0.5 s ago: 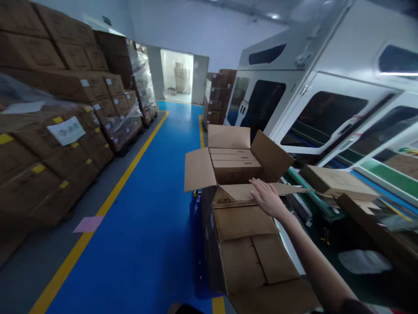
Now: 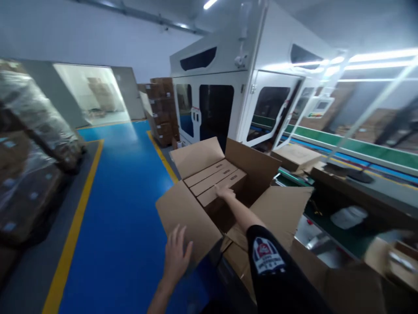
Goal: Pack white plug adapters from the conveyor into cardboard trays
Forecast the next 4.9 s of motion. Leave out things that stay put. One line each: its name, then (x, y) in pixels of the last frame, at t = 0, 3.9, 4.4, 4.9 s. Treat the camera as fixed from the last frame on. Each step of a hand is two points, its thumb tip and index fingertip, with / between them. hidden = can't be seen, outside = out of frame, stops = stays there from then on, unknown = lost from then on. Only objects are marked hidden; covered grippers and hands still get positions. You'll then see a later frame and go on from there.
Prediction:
flat COLOUR cardboard box: (222, 188) hidden hidden (338, 42)
large open carton: (225, 201) (188, 175) (188, 175) hidden
right hand: (220, 193)/(223, 191) outside (387, 133)/(382, 129) (323, 150)/(321, 140)

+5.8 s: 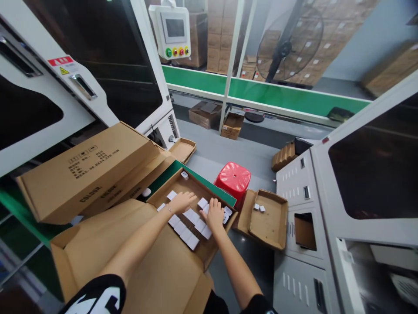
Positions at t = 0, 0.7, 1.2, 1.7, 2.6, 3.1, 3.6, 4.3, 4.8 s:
left hand: (190, 206)/(196, 200) (200, 204)/(207, 202) outside outside outside outside outside (189, 217)/(198, 211) (190, 218)/(198, 213)
right hand: (204, 211)/(211, 200) (213, 208)/(212, 206) outside outside outside outside outside (202, 233)/(205, 223) (205, 229)/(204, 222)

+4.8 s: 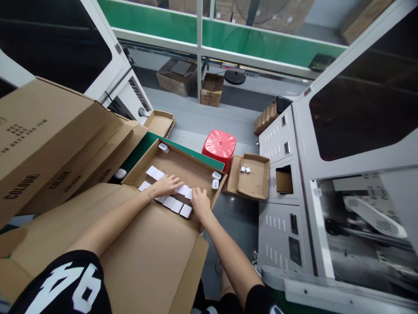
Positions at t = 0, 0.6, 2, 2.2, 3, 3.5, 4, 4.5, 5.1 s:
left hand: (176, 192)/(184, 185) (201, 203)/(205, 192) outside (213, 247)/(210, 228) (154, 175)/(160, 174) (238, 226)/(239, 220) outside outside outside
right hand: (194, 199)/(192, 192) (256, 230)/(255, 211) outside (335, 300)/(324, 278) (159, 182)/(164, 174) (254, 240)/(254, 222) outside outside outside

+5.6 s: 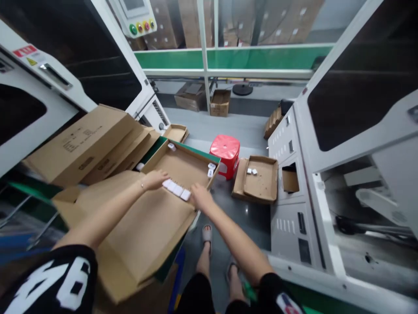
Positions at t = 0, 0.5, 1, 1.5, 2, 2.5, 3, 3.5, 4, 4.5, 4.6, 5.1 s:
left hand: (162, 184)/(168, 180) (171, 183)/(177, 179) (165, 185)/(168, 180) (171, 177)/(174, 174) (194, 186)/(201, 180) (329, 308)/(332, 296) outside/(363, 312) (203, 216)/(205, 204) unknown
right hand: (192, 197)/(191, 193) (183, 191)/(185, 185) (181, 189)/(185, 181) (184, 187)/(186, 180) (220, 199)/(221, 187) outside/(353, 299) outside (310, 284)/(302, 264) (165, 183)/(165, 178) (178, 183)/(181, 177) (207, 198)/(210, 188) outside/(337, 296)

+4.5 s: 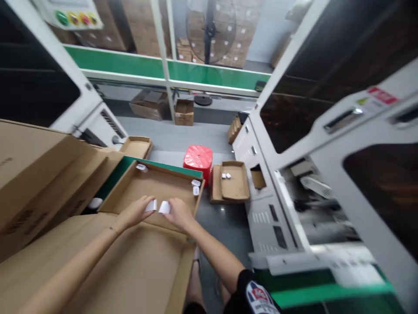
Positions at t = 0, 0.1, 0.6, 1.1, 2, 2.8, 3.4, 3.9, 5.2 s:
left hand: (152, 210)/(156, 200) (180, 217)/(184, 205) (334, 297)/(329, 283) (325, 281)/(326, 277) (295, 222)/(300, 221) (194, 188)/(196, 182) (247, 213)/(244, 208) (331, 285)/(326, 267) (297, 210)/(289, 208)
right hand: (166, 214)/(168, 205) (208, 224)/(208, 211) (340, 291)/(325, 272) (339, 275)/(331, 273) (350, 298)/(349, 287) (196, 187)/(194, 180) (305, 234)/(301, 217) (354, 278)/(345, 276) (358, 291)/(361, 274)

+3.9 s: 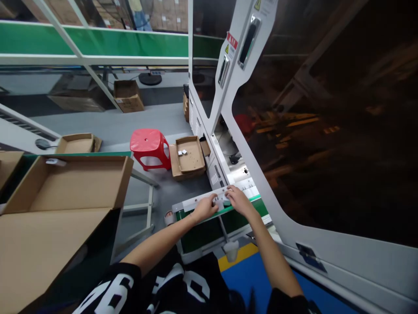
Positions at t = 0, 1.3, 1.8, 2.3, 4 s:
left hand: (215, 206)/(218, 197) (162, 160)/(165, 161) (42, 170)/(30, 167) (66, 161)/(65, 162) outside
right hand: (228, 196)/(224, 197) (229, 203)/(233, 192) unknown

